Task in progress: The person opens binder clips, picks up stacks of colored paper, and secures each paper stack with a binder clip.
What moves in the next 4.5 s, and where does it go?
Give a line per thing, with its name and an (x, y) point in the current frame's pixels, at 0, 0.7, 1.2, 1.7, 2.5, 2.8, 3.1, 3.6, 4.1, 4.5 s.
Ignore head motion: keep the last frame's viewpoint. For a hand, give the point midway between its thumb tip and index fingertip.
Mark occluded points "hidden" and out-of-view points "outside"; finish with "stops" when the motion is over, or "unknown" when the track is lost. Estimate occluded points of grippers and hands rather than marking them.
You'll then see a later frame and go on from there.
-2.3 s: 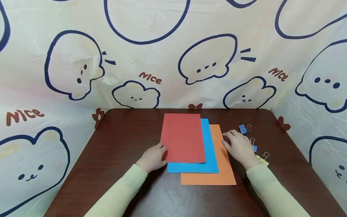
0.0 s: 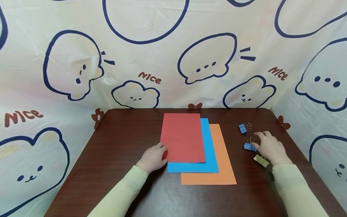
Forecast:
right hand: (250, 139) (250, 140) (248, 142) (248, 141) (246, 141) (246, 141) (246, 143) (246, 145) stops

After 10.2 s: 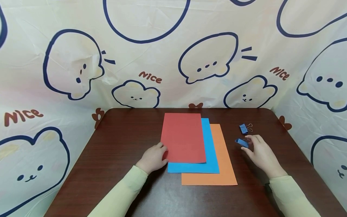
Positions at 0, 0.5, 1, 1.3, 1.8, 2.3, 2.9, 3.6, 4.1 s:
left hand: (164, 156) (164, 156) (164, 156) (164, 155) (164, 153) (166, 147) (167, 135) stops

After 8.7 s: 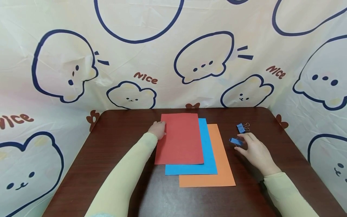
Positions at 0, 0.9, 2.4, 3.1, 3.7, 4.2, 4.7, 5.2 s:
large blue binder clip: (236, 142) (236, 142) (237, 142) (237, 141) (231, 136) (221, 134) (217, 131) (214, 128)
right hand: (234, 142) (234, 142) (235, 142) (234, 141) (228, 137) (218, 135) (213, 132) (210, 129)

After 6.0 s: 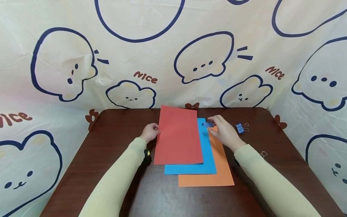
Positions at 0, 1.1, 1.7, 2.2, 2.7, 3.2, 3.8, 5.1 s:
large blue binder clip: (208, 125) (195, 117) (189, 112) (187, 110) (185, 109) (184, 107) (183, 106) (181, 106)
right hand: (205, 125) (193, 116) (187, 111) (184, 110) (183, 108) (182, 105) (181, 104) (179, 104)

